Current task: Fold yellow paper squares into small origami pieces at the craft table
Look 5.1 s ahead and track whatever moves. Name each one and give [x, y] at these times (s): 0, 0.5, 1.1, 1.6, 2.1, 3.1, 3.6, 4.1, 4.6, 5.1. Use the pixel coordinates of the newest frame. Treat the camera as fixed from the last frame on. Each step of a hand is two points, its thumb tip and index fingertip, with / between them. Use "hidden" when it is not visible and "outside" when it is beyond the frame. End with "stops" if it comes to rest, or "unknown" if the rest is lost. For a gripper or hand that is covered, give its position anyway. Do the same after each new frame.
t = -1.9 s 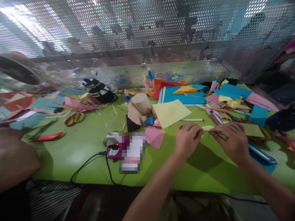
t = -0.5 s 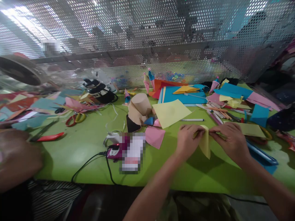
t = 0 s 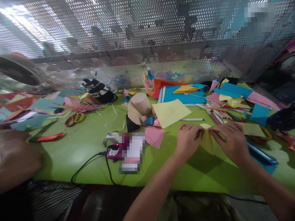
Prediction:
partly folded yellow origami paper: [207, 138] [207, 139] [208, 142] [209, 141] [208, 139] [209, 144] [207, 140] [209, 137] [211, 129] [212, 134]
left hand: [201, 131]/[205, 132] [202, 131]/[206, 132] [204, 132]/[207, 133] [205, 133]/[208, 134] [205, 135]/[210, 135] [209, 134]/[210, 134] [203, 131]/[205, 133] [203, 134]/[204, 136] [197, 128]/[198, 129] [200, 131]/[201, 132]
right hand: [211, 131]/[210, 131] [212, 132]/[210, 132] [212, 133]/[210, 132] [212, 133]/[211, 134] [213, 135]/[213, 136] [213, 134]/[211, 131] [218, 130]/[217, 131] [218, 129]/[218, 129] [219, 128]/[218, 124] [213, 132]/[212, 128]

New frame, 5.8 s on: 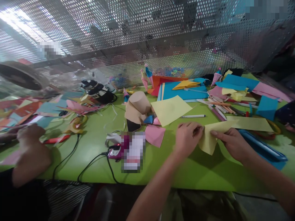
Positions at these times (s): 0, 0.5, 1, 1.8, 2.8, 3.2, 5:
partly folded yellow origami paper: [213, 134] [213, 134] [208, 127] [213, 124] [217, 124] [217, 124] [210, 128]
left hand: [200, 128]/[202, 131] [200, 126]/[202, 128] [195, 125]/[199, 122] [198, 129]/[200, 117] [200, 133]/[206, 120] [202, 132]/[205, 120] [191, 128]/[196, 116]
right hand: [212, 132]/[209, 130] [207, 131]/[204, 125] [201, 132]/[202, 130] [203, 130]/[203, 125] [205, 128]/[207, 120] [204, 128]/[205, 122] [224, 118]/[223, 110]

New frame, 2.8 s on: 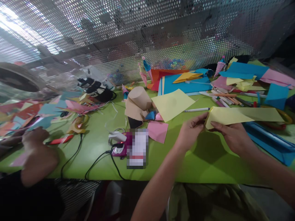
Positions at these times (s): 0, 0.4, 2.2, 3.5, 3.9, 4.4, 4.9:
partly folded yellow origami paper: [224, 117] [224, 116] [215, 121] [218, 125] [220, 125] [213, 124] [209, 123]
left hand: [205, 127]/[211, 113] [207, 126]/[210, 113] [195, 122]/[200, 109] [203, 122]/[205, 124] [204, 125]/[205, 120] [200, 123]/[203, 119] [202, 121]/[205, 121]
right hand: [211, 122]/[212, 113] [210, 122]/[210, 115] [232, 109]/[230, 101] [221, 116]/[222, 117] [223, 113]/[224, 117] [210, 127]/[210, 115] [213, 123]/[209, 120]

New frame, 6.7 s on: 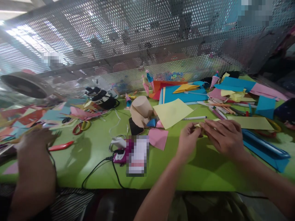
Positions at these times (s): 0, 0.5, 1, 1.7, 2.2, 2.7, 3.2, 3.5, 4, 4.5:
partly folded yellow origami paper: [200, 128] [210, 120] [226, 122] [219, 131] [220, 128] [221, 129] [220, 130] [219, 130] [219, 128] [218, 127]
left hand: [204, 127]/[203, 126] [194, 120]/[195, 123] [205, 135]/[212, 127] [201, 129]/[206, 128] stops
right hand: [207, 132]/[201, 123] [213, 133]/[210, 128] [223, 120]/[219, 120] [215, 127]/[212, 124] [209, 128]/[210, 125] [208, 129]/[208, 126] [205, 130]/[205, 128] [205, 130]/[205, 127] [209, 128]/[208, 126] [208, 128]/[207, 125]

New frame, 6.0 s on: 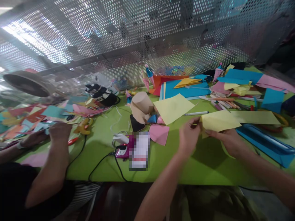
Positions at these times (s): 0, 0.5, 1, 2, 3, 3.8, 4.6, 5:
partly folded yellow origami paper: [218, 122] [220, 118] [221, 119] [223, 119] [223, 121] [224, 120] stops
left hand: [201, 124]/[204, 117] [201, 127]/[207, 118] [203, 126]/[208, 118] [206, 125]/[209, 119] [205, 125]/[208, 119] [206, 125]/[208, 119] [205, 127]/[207, 125] [209, 127]/[209, 126]

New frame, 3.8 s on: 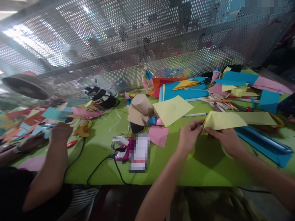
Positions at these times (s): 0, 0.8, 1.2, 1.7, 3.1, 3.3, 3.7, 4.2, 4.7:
partly folded yellow origami paper: [222, 121] [223, 121] [224, 120] [223, 121] [215, 123] [215, 125] [211, 125] stops
left hand: [205, 127]/[206, 120] [203, 128]/[206, 126] [207, 128]/[208, 127] [205, 132]/[208, 126] [195, 127]/[202, 123] [192, 127]/[199, 123] [194, 128]/[202, 125] [193, 129]/[196, 125] [203, 126]/[204, 126]
right hand: [204, 129]/[208, 131] [204, 130]/[208, 132] [205, 129]/[209, 132] [205, 127]/[210, 131] [224, 116]/[223, 118] [229, 112]/[234, 103] [213, 120]/[213, 121] [211, 117]/[214, 119] [208, 121]/[210, 122]

